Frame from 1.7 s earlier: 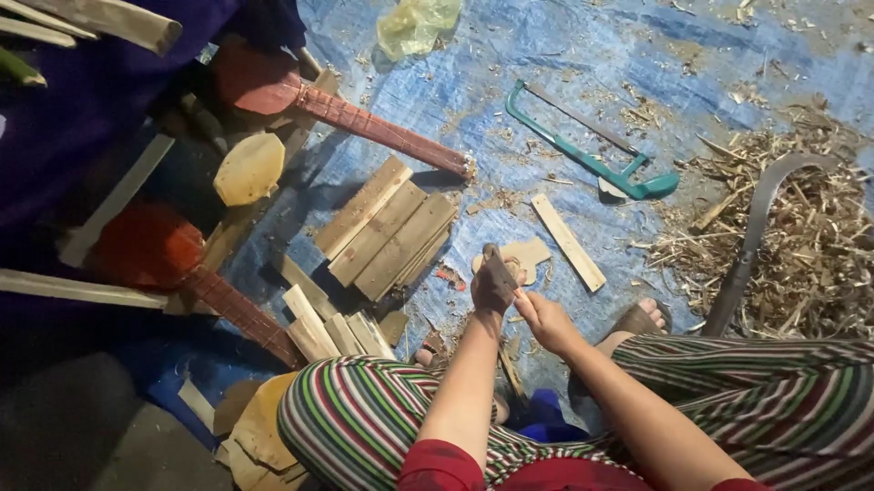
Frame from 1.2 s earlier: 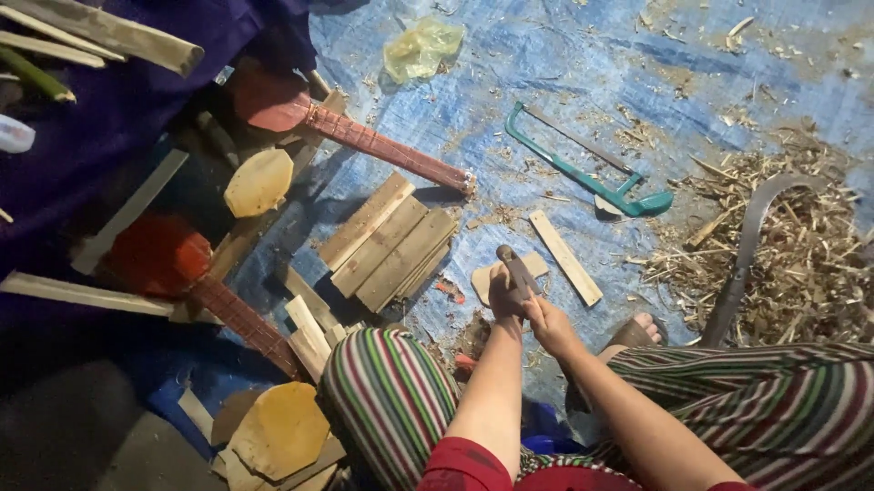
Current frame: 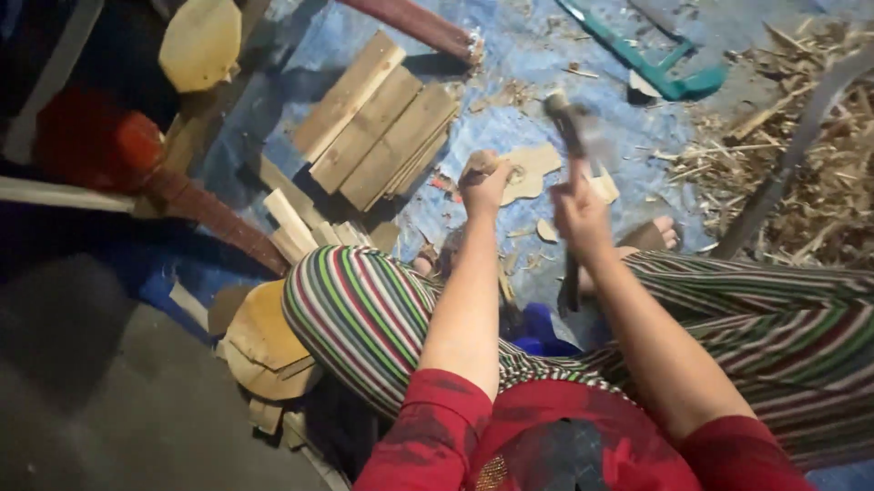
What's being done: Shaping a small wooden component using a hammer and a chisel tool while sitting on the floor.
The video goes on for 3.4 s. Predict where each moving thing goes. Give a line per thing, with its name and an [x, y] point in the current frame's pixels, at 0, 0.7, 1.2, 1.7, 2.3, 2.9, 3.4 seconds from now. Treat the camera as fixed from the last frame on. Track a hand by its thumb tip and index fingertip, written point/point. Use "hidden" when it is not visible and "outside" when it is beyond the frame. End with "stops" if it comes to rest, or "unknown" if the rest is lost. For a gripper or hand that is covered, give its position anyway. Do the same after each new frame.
claw hammer: [578, 164] [586, 153] [577, 156] [571, 159] [542, 189] [539, 189] [580, 195]
wooden-handled chisel: [479, 164] [477, 160] [491, 156] [493, 157] [502, 159] stops
left hand: [509, 165]/[493, 154] [503, 158]/[489, 151] [510, 163]/[500, 152] [512, 166]/[502, 151] [522, 161]/[510, 147] stops
right hand: [560, 195]/[558, 195] [566, 176]/[562, 188] [558, 179]/[556, 190] [557, 180]/[554, 193] [537, 208]/[533, 220] [543, 210]/[531, 221] [559, 203]/[565, 192]

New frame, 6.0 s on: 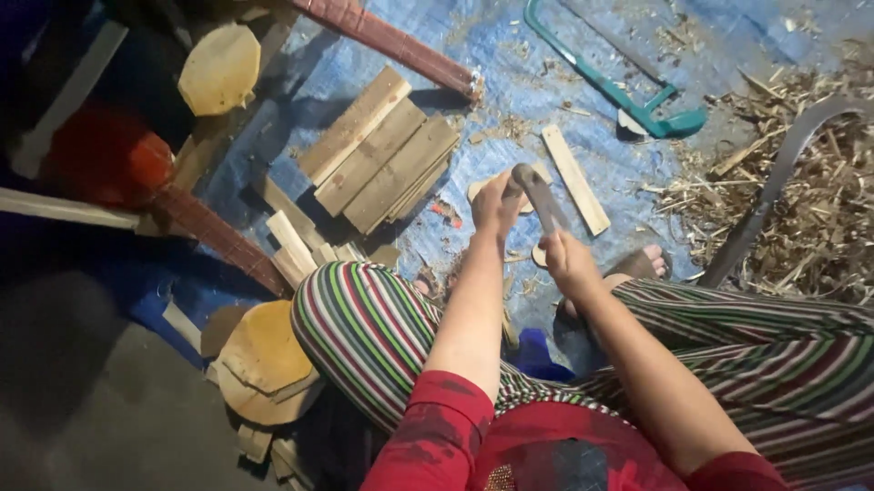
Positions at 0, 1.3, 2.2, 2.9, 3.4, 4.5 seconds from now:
claw hammer: [548, 218] [559, 258] [542, 280] [560, 277] [547, 275] [544, 266]
wooden-handled chisel: [513, 187] [548, 166] [555, 250] [610, 261] [554, 250] [516, 176]
left hand: [530, 192]/[518, 178] [562, 177]/[566, 149] [540, 264]/[553, 247] [601, 280]/[616, 251] [548, 262]/[553, 245] [530, 192]/[516, 182]
right hand: [549, 240]/[542, 249] [550, 264]/[551, 278] [542, 292]/[548, 293] [545, 296]/[548, 298] [535, 291]/[551, 290] [546, 289]/[554, 275]

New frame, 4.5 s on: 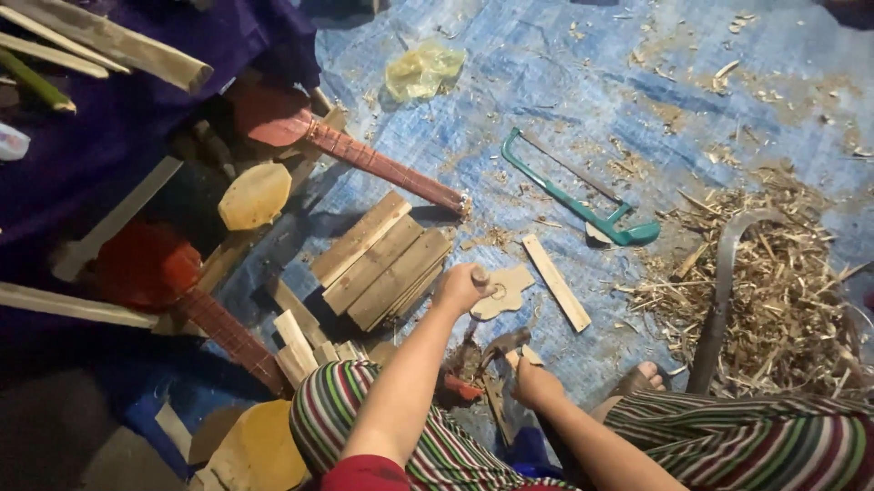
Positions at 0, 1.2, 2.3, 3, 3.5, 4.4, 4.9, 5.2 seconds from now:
claw hammer: [516, 363] [528, 349] [553, 288] [522, 307] [531, 308] [567, 281] [569, 277] [578, 313]
wooden-handled chisel: [479, 278] [480, 265] [484, 271] [489, 279] [493, 285] [501, 324] [489, 288] [491, 282]
left hand: [492, 293]/[479, 284] [485, 277]/[484, 257] [495, 278]/[479, 269] [501, 286]/[489, 274] [501, 289]/[493, 277] [509, 325]/[507, 321] [503, 300]/[487, 288] [505, 291]/[489, 284]
right hand: [520, 387]/[526, 372] [531, 371]/[531, 359] [544, 310]/[543, 300] [509, 318]/[525, 322] [519, 320]/[531, 322] [551, 298]/[552, 308] [556, 298]/[550, 309] [564, 327]/[553, 348]

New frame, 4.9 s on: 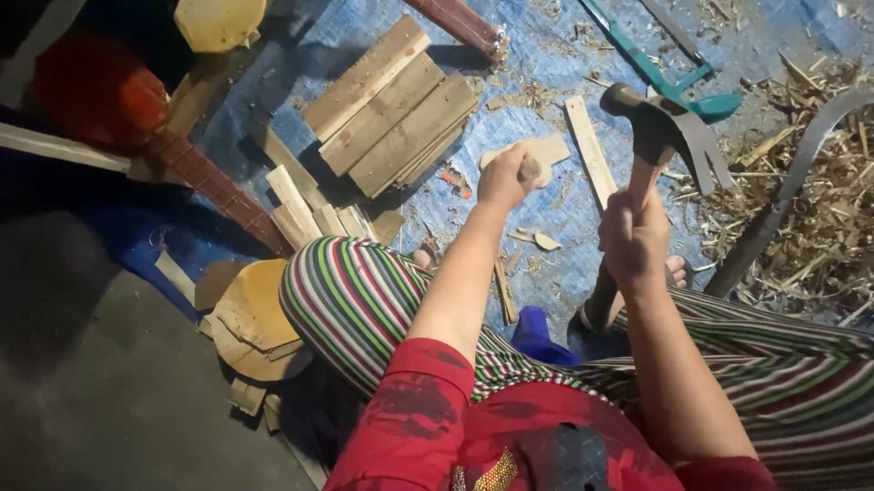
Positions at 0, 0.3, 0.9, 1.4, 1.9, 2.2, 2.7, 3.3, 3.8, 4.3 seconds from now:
claw hammer: [646, 169] [650, 217] [571, 191] [574, 201] [634, 175] [643, 171] [642, 173] [640, 174] [650, 177] [662, 228]
wooden-handled chisel: [527, 169] [533, 163] [534, 160] [537, 160] [542, 202] [549, 205] [511, 161] [514, 162] [516, 160] [523, 160]
left hand: [542, 184]/[525, 169] [548, 175]/[529, 166] [551, 173]/[530, 161] [549, 172]/[532, 162] [555, 206]/[545, 193] [550, 204]/[546, 202] [528, 172]/[510, 162] [531, 172]/[514, 164] [533, 170]/[517, 160] [534, 170]/[523, 159]
right hand: [622, 195]/[610, 207] [628, 232]/[607, 254] [564, 213]/[575, 194] [570, 221]/[575, 222] [619, 196]/[608, 206] [625, 194]/[614, 202] [624, 193]/[610, 202] [624, 199]/[606, 207] [631, 204]/[610, 214] [643, 255]/[613, 272]

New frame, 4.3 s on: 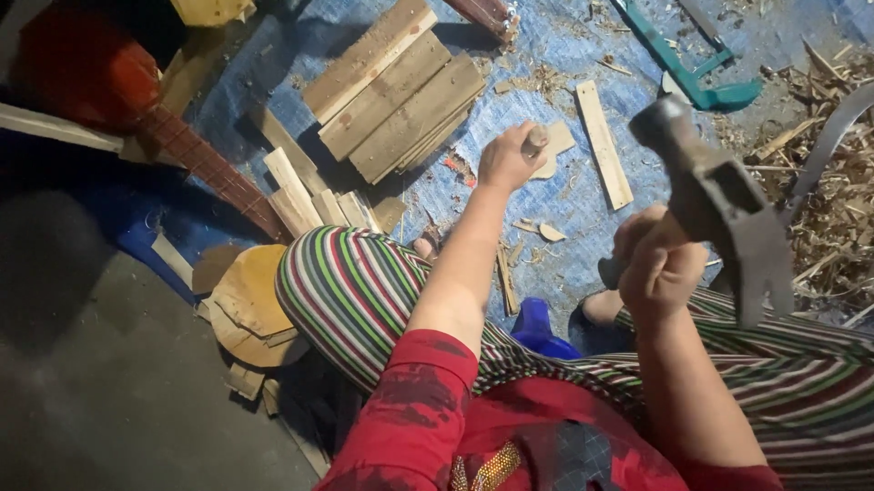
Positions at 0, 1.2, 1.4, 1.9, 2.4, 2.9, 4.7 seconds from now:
claw hammer: [683, 218] [589, 189] [618, 185] [628, 187] [683, 195] [695, 191] [581, 178]
wooden-handled chisel: [534, 140] [540, 147] [541, 145] [542, 143] [550, 181] [506, 132] [534, 138]
small flat shaped wooden piece: [545, 150] [545, 150] [545, 150] [545, 150] [519, 147] [537, 147] [537, 147]
left hand: [545, 151]/[534, 139] [548, 156]/[542, 144] [547, 160]/[543, 140] [546, 156]/[543, 135] [552, 185]/[552, 178] [528, 145]/[519, 128] [542, 148]/[539, 129]
right hand: [662, 247]/[627, 263] [575, 202]/[585, 213] [603, 206]/[597, 212] [610, 217]/[594, 219] [657, 218]/[626, 253] [667, 214]/[638, 248] [571, 196]/[581, 193]

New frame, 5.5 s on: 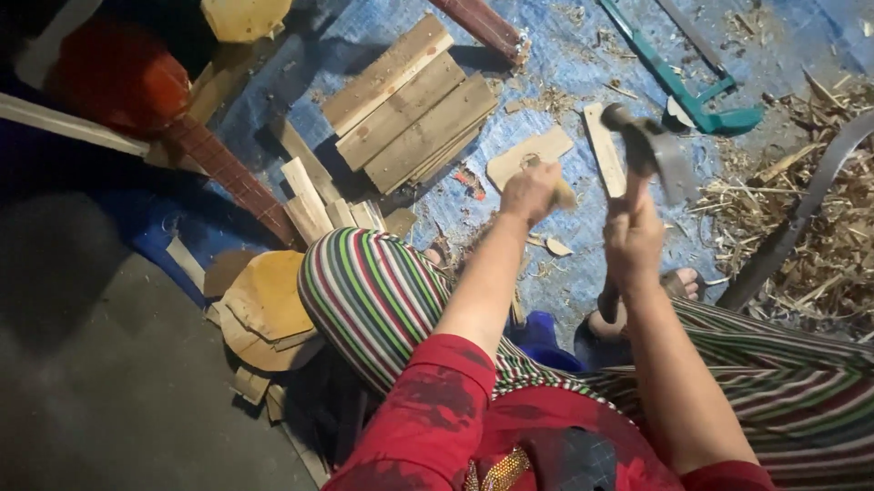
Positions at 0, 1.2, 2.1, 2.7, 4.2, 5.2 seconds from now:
claw hammer: [639, 175] [646, 174] [585, 194] [584, 201] [598, 174] [584, 191]
wooden-handled chisel: [553, 188] [515, 150] [540, 160] stops
left hand: [554, 196]/[554, 176] [532, 163]/[522, 153] [552, 165]/[543, 152] [550, 166]/[544, 151] [551, 164]/[542, 151] [551, 162]/[546, 144]
right hand: [621, 202]/[612, 209] [627, 200]/[619, 211] [577, 209]/[582, 218] [575, 216]/[575, 216] [593, 190]/[581, 204] [572, 210]/[573, 204]

